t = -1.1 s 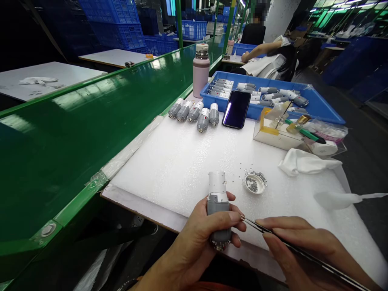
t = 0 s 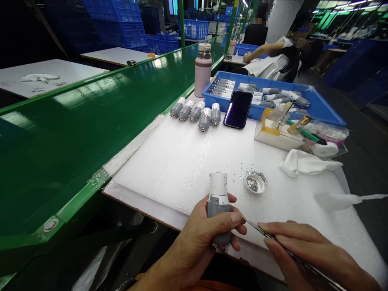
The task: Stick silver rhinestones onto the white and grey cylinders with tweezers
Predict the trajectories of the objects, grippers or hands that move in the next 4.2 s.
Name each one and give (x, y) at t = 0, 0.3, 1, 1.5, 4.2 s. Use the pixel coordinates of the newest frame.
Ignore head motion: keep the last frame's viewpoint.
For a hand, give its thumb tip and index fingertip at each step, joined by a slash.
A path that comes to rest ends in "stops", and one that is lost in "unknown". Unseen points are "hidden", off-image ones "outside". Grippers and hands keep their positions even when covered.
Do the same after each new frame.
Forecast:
black metal tweezers: (291, 254) (278, 255) (316, 245) (317, 246) (315, 243)
white and grey cylinder: (219, 211) (217, 210) (217, 207) (217, 206) (237, 233)
left hand: (243, 214)/(234, 200) (241, 210)/(230, 199) (246, 219)/(232, 204) (246, 218)/(231, 203) (254, 246)/(251, 222)
right hand: (265, 240)/(273, 242) (259, 244)/(264, 249) (270, 227)/(276, 232) (269, 230)/(276, 235) (287, 227)/(299, 234)

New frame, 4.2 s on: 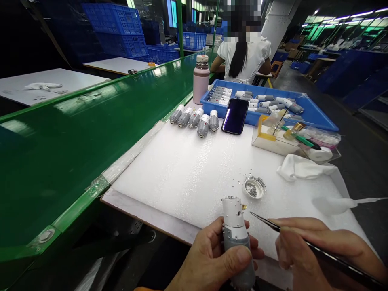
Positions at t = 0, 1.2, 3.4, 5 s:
white and grey cylinder: (237, 240) (241, 244) (234, 238) (220, 222)
left hand: (254, 252)/(251, 228) (261, 265)/(256, 241) (258, 255)/(243, 230) (236, 217)/(232, 207)

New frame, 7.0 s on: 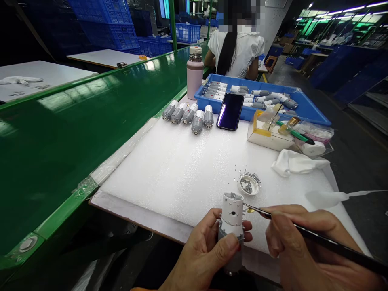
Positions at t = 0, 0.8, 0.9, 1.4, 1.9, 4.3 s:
black metal tweezers: (315, 237) (317, 239) (317, 239) (317, 239) (302, 197) hidden
white and grey cylinder: (232, 232) (230, 233) (230, 234) (230, 233) (215, 226) (208, 216)
left hand: (238, 235)/(243, 219) (241, 239)/(237, 223) (242, 240)/(238, 223) (243, 238)/(237, 220) (230, 222)/(230, 213) (228, 212)/(221, 202)
right hand: (273, 211)/(280, 229) (268, 212)/(281, 229) (267, 212)/(281, 229) (268, 212)/(279, 228) (265, 186)/(269, 188) unknown

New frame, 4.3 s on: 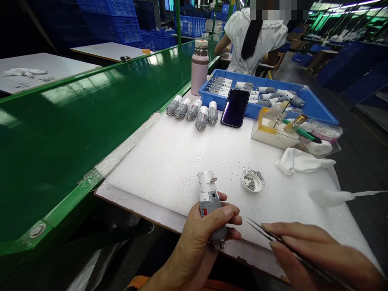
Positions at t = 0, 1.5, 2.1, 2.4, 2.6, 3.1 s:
black metal tweezers: hidden (326, 238) (320, 241) (319, 241) (317, 241) (309, 242)
white and grey cylinder: (212, 210) (232, 223) (235, 229) stops
left hand: (232, 206)/(224, 197) (236, 218)/(244, 209) (250, 238)/(244, 216) (250, 242)/(243, 216) (250, 243)/(243, 215) (252, 244)/(238, 219)

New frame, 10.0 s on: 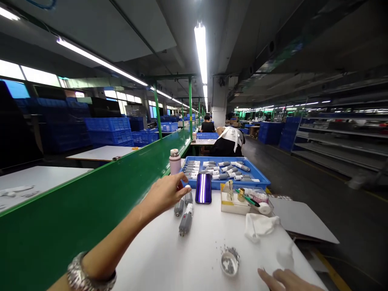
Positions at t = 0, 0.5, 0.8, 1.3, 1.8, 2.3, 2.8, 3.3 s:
white and grey cylinder: (250, 180) (250, 180) (250, 180) (250, 180) (244, 168) (231, 163) (223, 160) (208, 159)
white and grey cylinder: (241, 167) (241, 167) (241, 167) (241, 167) (241, 167) (242, 166) (242, 167) (237, 157)
left hand: (192, 186)/(188, 185) (207, 162)/(205, 164) (218, 164)/(217, 166) (240, 177)/(238, 177) (245, 162)/(244, 162) (233, 155)/(234, 158) (221, 151)/(228, 156) (212, 150)/(213, 153)

